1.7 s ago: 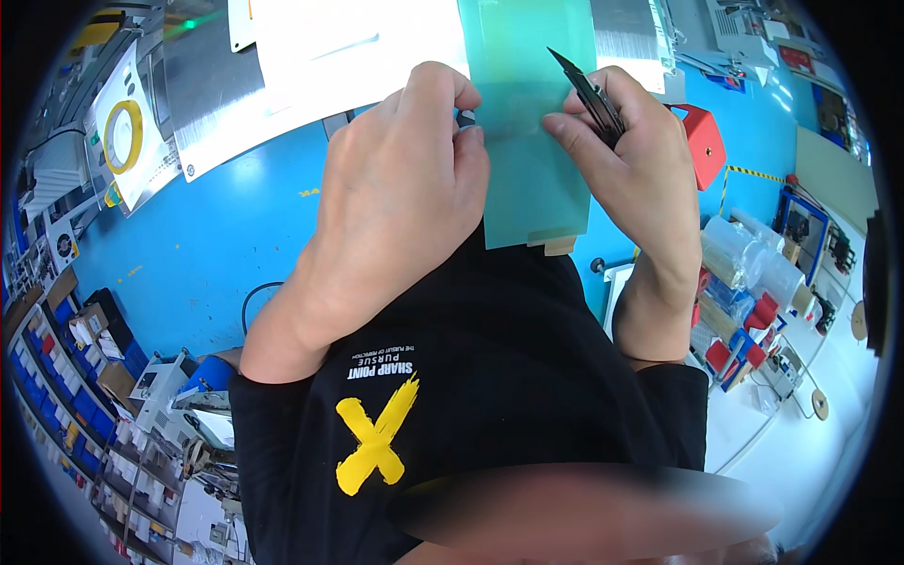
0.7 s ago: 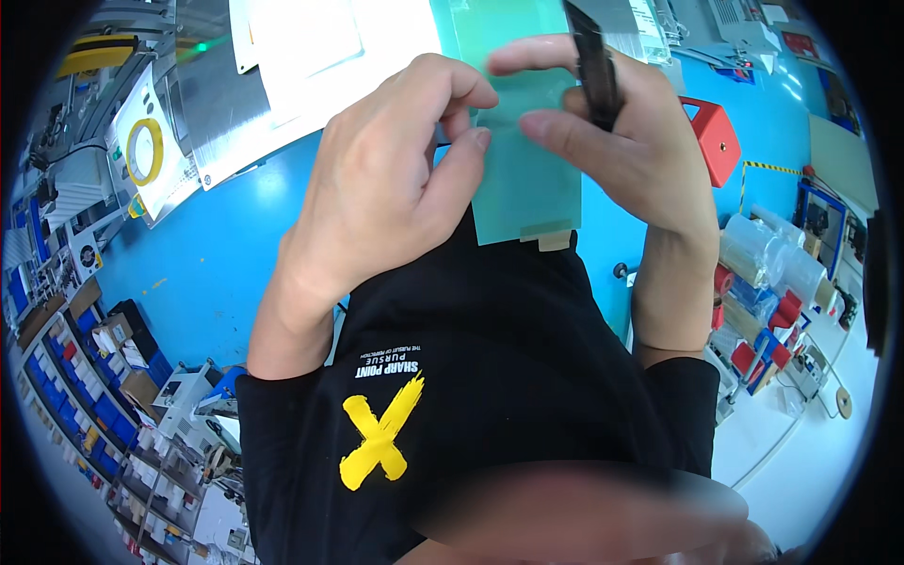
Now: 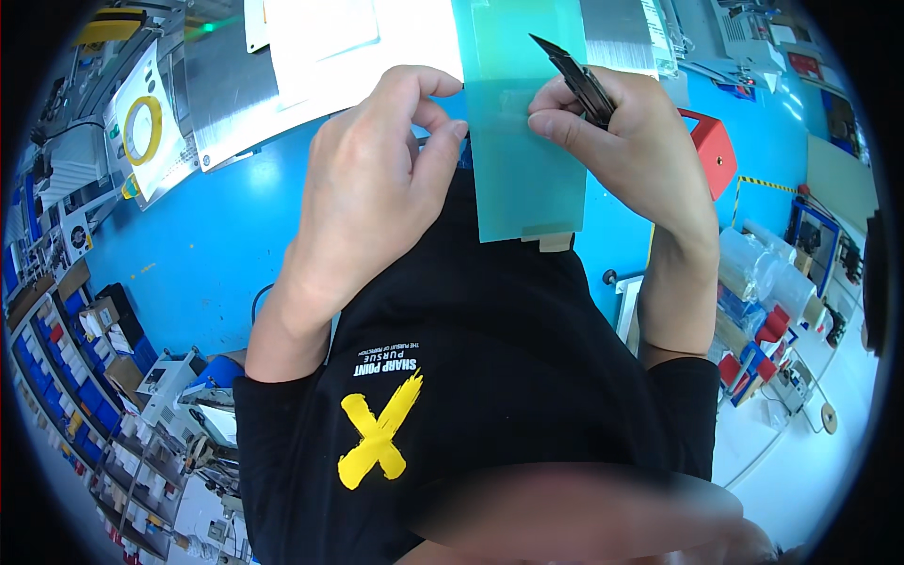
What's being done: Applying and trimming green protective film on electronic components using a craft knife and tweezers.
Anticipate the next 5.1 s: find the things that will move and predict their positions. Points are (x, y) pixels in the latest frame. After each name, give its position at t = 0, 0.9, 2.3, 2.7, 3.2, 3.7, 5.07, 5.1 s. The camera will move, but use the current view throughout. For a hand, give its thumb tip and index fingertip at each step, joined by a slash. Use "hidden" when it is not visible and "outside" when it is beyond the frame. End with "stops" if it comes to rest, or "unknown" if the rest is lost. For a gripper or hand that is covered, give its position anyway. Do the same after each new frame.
black craft knife: (579, 82) (583, 87) (542, 90) (538, 90) (534, 91) (575, 95) (597, 159) (588, 161)
left hand: (451, 130)/(447, 90) (455, 135)/(458, 103) (456, 140)/(449, 130) (452, 162)/(467, 132) (466, 167)/(499, 128) (464, 167)/(504, 126) (501, 124)/(480, 123) (497, 125)/(476, 126)
right hand: (538, 124)/(550, 118) (522, 149)/(525, 122) (526, 117)/(549, 118) (528, 116)/(552, 119) (528, 114)/(552, 115) (545, 121)/(565, 112) (603, 172)/(609, 151) (598, 182)/(601, 150)

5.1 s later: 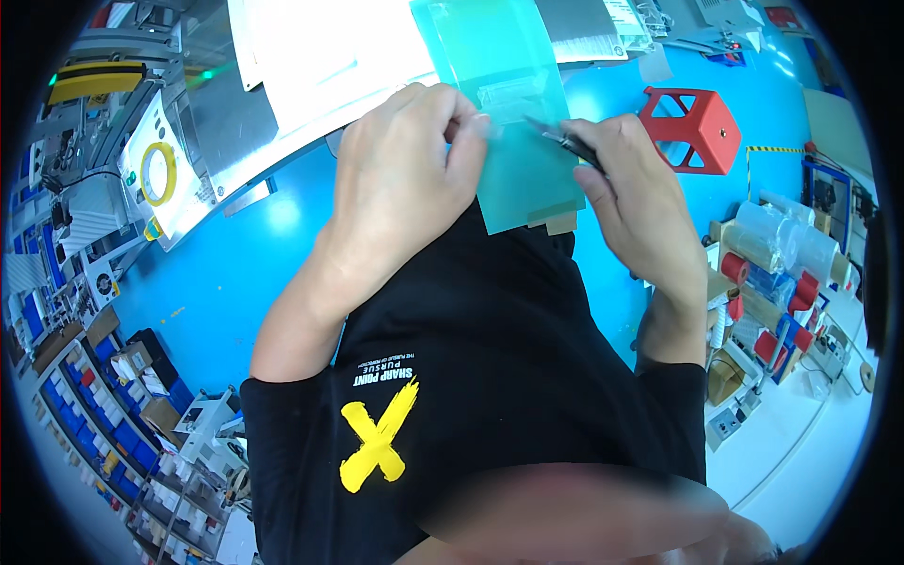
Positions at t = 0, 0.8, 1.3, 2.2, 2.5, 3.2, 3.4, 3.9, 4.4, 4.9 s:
green translucent film sheet: (508, 106) (508, 111) (509, 107) (504, 101) (481, 14) outside outside outside outside outside
black craft knife: (572, 141) (520, 152) (523, 146) (606, 156) outside hidden hidden hidden outside outside
left hand: (477, 122)/(458, 127) (465, 132)/(446, 138) (469, 130)/(448, 134) (459, 186)/(449, 180) (373, 120)/(361, 118) (396, 42)/(383, 41) (407, 48)/(395, 44) (414, 49)/(403, 46) (422, 35)/(409, 31) (316, 55)/(302, 56)
right hand: (586, 159)/(582, 128) (550, 178)/(532, 125) (558, 175)/(541, 124) (578, 158)/(568, 125) outside outside outside outside outside outside

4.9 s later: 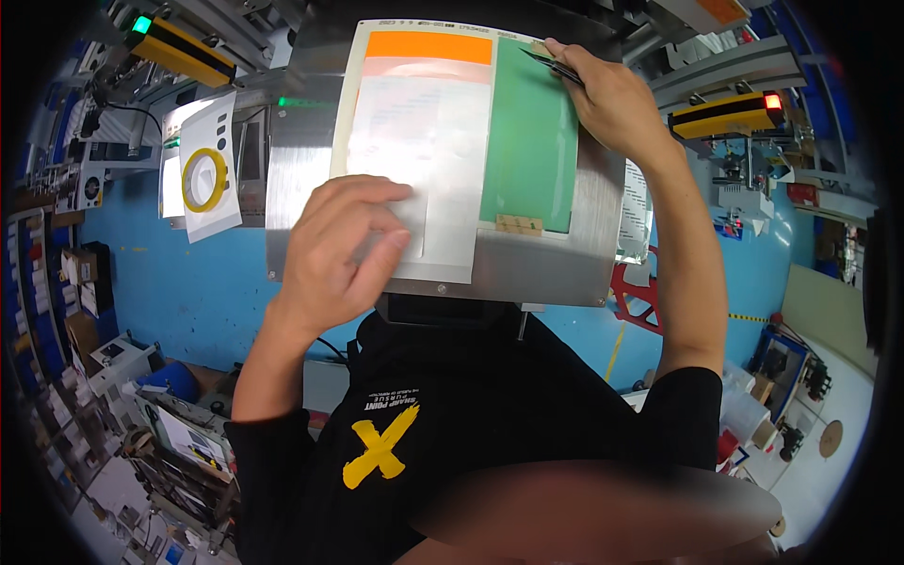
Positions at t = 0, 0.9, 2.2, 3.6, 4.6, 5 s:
black craft knife: (559, 68) (511, 263) (638, 288) (495, 311) (587, 260) (610, 277)
white translucent sheet: (420, 162) (420, 162) (408, 171) (390, 224) (342, 203) (354, 144)
left hand: (399, 237)/(389, 233) (414, 290)/(409, 288) (369, 218)/(330, 194) (325, 279)/(351, 239) (291, 192)/(310, 164) (305, 115)/(319, 100)
right hand: (569, 77)/(559, 50) (438, 287)/(443, 273) (631, 284)/(643, 265) (427, 320)/(437, 266) (533, 244)/(526, 224) (571, 266)/(567, 229)

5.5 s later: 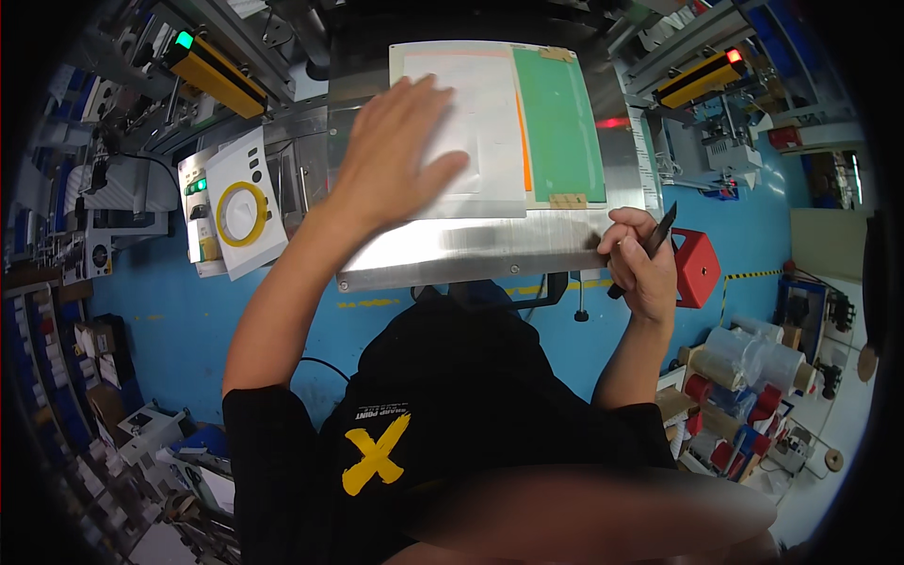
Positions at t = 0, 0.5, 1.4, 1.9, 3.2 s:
black craft knife: (654, 240) (646, 241) (672, 270) (621, 295) (229, 249)
left hand: (444, 144)/(426, 85) (461, 179)/(458, 122) (433, 239)/(435, 235) (429, 219)/(430, 216) (238, 281)/(263, 279)
right hand: (627, 237)/(612, 211) (615, 248)/(601, 221) (648, 268)/(633, 247) (614, 294)/(581, 300) (534, 334)/(532, 334)

